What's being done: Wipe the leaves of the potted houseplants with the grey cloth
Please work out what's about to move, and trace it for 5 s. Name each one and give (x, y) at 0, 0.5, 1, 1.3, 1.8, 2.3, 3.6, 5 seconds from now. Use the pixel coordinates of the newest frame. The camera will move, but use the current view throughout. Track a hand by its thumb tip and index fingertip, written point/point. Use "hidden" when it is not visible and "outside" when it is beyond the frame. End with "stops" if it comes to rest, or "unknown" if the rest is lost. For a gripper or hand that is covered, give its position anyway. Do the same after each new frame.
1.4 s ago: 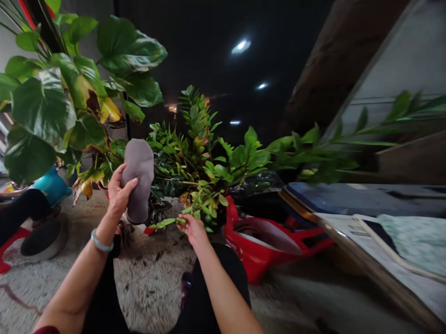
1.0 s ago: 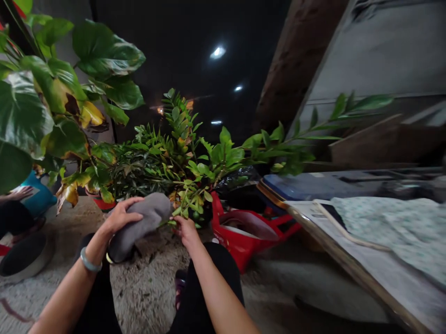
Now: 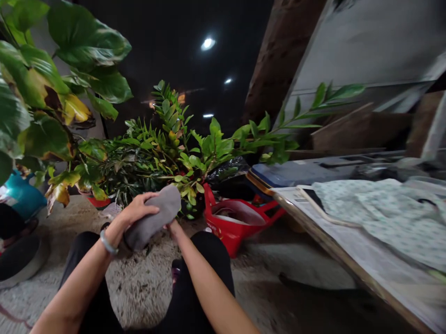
grey cloth with yellow lining: (153, 219) (154, 252) (204, 296) (214, 280) (222, 299) (169, 215) (170, 241) (151, 176)
left hand: (158, 208)/(160, 195) (149, 257)/(149, 225) (193, 319)/(198, 260) (174, 231)/(183, 219) (159, 202)/(159, 197) (145, 208)/(146, 204) (123, 205)/(126, 206) (121, 208)/(122, 211)
right hand: (156, 211)/(154, 216) (172, 265)/(170, 240) (208, 294)/(207, 278) (215, 270)/(220, 261) (223, 281)/(228, 277) (174, 209)/(175, 208) (172, 228)/(181, 219) (145, 179)/(157, 170)

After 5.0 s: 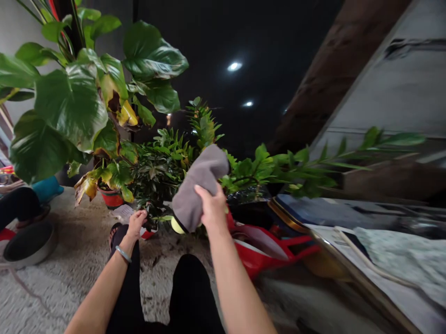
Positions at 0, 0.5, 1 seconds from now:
grey cloth with yellow lining: (197, 187) (197, 211) (198, 241)
right hand: (194, 190)/(203, 182) (195, 201)/(198, 191) (192, 224)/(193, 207)

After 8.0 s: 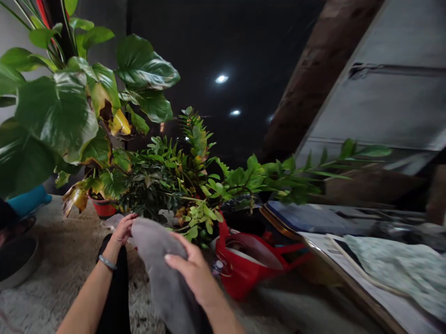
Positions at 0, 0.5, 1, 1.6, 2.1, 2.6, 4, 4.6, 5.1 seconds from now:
grey cloth with yellow lining: (164, 274) (157, 276) (154, 273) (158, 291) (261, 329) (248, 248) (190, 308) (186, 298) (264, 296)
left hand: (138, 221)/(138, 216) (140, 221)/(138, 218) (138, 219)/(136, 216) (137, 220)/(135, 215) (153, 232)/(150, 230) (159, 236)/(156, 230) (155, 233)/(152, 230) (155, 231)/(152, 228) (167, 231)/(162, 219)
right hand: (168, 254)/(169, 233) (159, 254)/(158, 237) (156, 247)/(154, 233) (161, 259)/(159, 242) (279, 287)/(277, 285) (258, 240)/(254, 238) (194, 283)/(194, 265) (198, 283)/(194, 258) (277, 287)/(279, 273)

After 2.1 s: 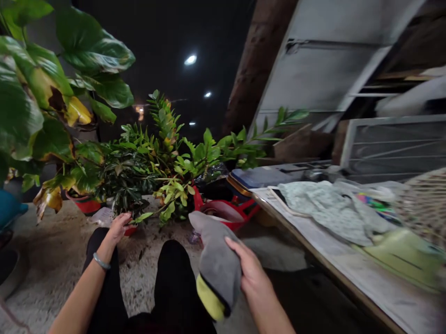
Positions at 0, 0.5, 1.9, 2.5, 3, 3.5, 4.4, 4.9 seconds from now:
grey cloth with yellow lining: (217, 264) (207, 208) (162, 264) (160, 259) (216, 240) (179, 214) (188, 241) (194, 260)
left hand: (132, 215)/(131, 215) (139, 218)/(137, 214) (135, 217)/(132, 215) (134, 214)/(132, 212) (144, 211)/(139, 203) (156, 200)/(151, 193) (158, 218)/(163, 208) (157, 217)/(158, 206)
right hand: (227, 231)/(227, 230) (212, 200)/(211, 200) (164, 246)/(164, 232) (168, 244)/(166, 227) (223, 230)/(227, 221) (184, 209)/(187, 198) unknown

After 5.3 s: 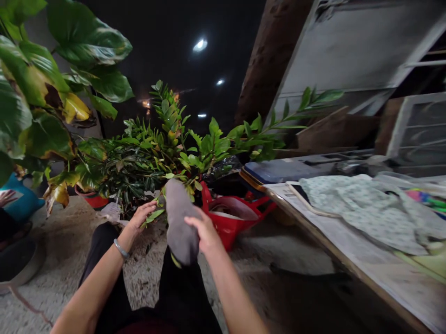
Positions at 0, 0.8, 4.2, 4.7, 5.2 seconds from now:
grey cloth with yellow lining: (181, 223) (221, 267) (145, 220) (135, 240) (130, 240)
left hand: (158, 208)/(159, 204) (156, 212)/(158, 204) (115, 200)/(117, 200) (116, 199)/(119, 200) (115, 199)/(122, 200)
right hand: (189, 221)/(191, 208) (220, 253)/(219, 238) (142, 204)/(147, 190) (133, 222)/(134, 208) (128, 226)/(125, 214)

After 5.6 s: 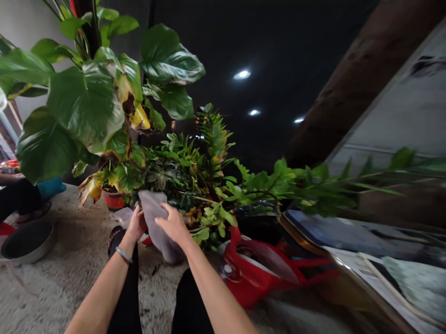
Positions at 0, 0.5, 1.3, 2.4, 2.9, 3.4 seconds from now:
grey cloth with yellow lining: (160, 225) (178, 212) (173, 270) (178, 276) (178, 268) (236, 229)
left hand: (142, 204)/(153, 208) (143, 206)/(154, 208) (143, 212)/(145, 212) (120, 194)/(118, 189) (138, 201)/(135, 194) (137, 201)/(135, 192)
right hand: (158, 218)/(155, 204) (178, 206)/(181, 198) (172, 252)/(168, 240) (184, 273)/(179, 256) (181, 269)/(177, 251) (245, 216)/(245, 203)

